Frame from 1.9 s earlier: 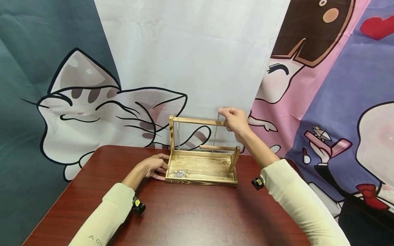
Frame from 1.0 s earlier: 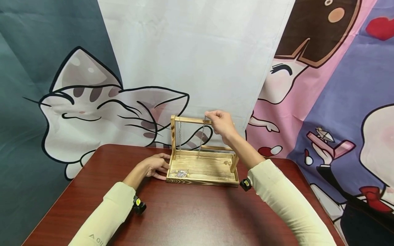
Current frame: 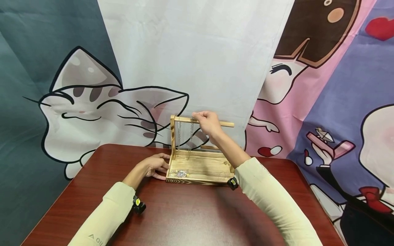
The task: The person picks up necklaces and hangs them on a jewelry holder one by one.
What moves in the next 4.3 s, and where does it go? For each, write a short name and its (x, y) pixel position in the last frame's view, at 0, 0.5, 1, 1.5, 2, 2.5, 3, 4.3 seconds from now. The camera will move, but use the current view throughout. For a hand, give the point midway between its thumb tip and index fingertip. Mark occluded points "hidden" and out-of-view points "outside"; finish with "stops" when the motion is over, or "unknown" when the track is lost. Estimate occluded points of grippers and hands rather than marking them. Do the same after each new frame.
right hand: (191, 115) (186, 118) (187, 121) (189, 130) (189, 139) (187, 148) (185, 162) (176, 183)

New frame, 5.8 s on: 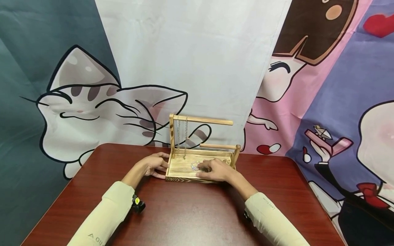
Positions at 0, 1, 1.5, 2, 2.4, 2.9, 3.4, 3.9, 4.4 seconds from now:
pastel beaded necklace: (196, 167) (200, 169) (200, 169) (200, 168) (202, 168) (203, 167) (204, 166) (206, 164) (206, 161)
right hand: (197, 171) (199, 164) (199, 164) (199, 163) (201, 161) (202, 158) (205, 155) (207, 152) (208, 147)

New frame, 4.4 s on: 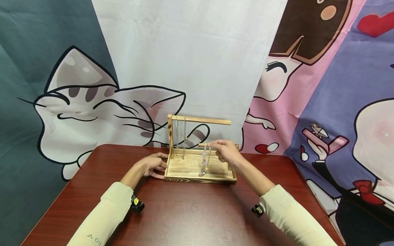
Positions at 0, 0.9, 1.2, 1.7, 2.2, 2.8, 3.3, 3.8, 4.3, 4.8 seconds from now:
pastel beaded necklace: (204, 161) (209, 152) (211, 145) (213, 141) (219, 134) (224, 128) (228, 126) (235, 122) (231, 127) (229, 127)
right hand: (207, 147) (212, 136) (213, 130) (217, 123) (223, 115) (229, 108) (234, 106) (240, 104) (235, 109) (231, 109)

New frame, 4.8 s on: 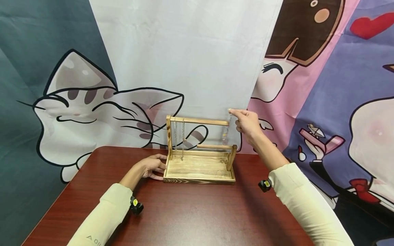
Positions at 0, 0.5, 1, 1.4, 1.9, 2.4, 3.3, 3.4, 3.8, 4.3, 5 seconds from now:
pastel beaded necklace: (227, 128) (221, 128) (214, 130) (207, 130) (198, 134) (194, 135) stops
right hand: (228, 110) (224, 110) (216, 113) (208, 114) (198, 117) (192, 120) (193, 131) (194, 133) (195, 140) (195, 150) (199, 158)

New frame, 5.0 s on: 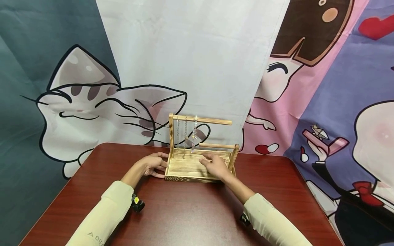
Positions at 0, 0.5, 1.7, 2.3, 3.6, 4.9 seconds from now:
right hand: (201, 157) (210, 158) (197, 164) (182, 168) (205, 160) (205, 166)

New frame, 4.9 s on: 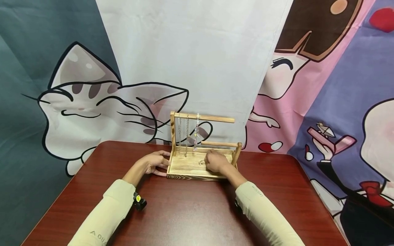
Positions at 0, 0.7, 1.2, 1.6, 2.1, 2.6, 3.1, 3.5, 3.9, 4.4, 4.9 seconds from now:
thin pendant necklace: (203, 163) (203, 163) (205, 162) (206, 161) (208, 160) (211, 156) (218, 154) (218, 147) (222, 145) (224, 138) (232, 133)
right hand: (207, 164) (206, 161) (207, 156) (209, 155) (211, 152) (216, 145) (220, 137) (224, 131) (227, 129) (231, 120) (233, 112)

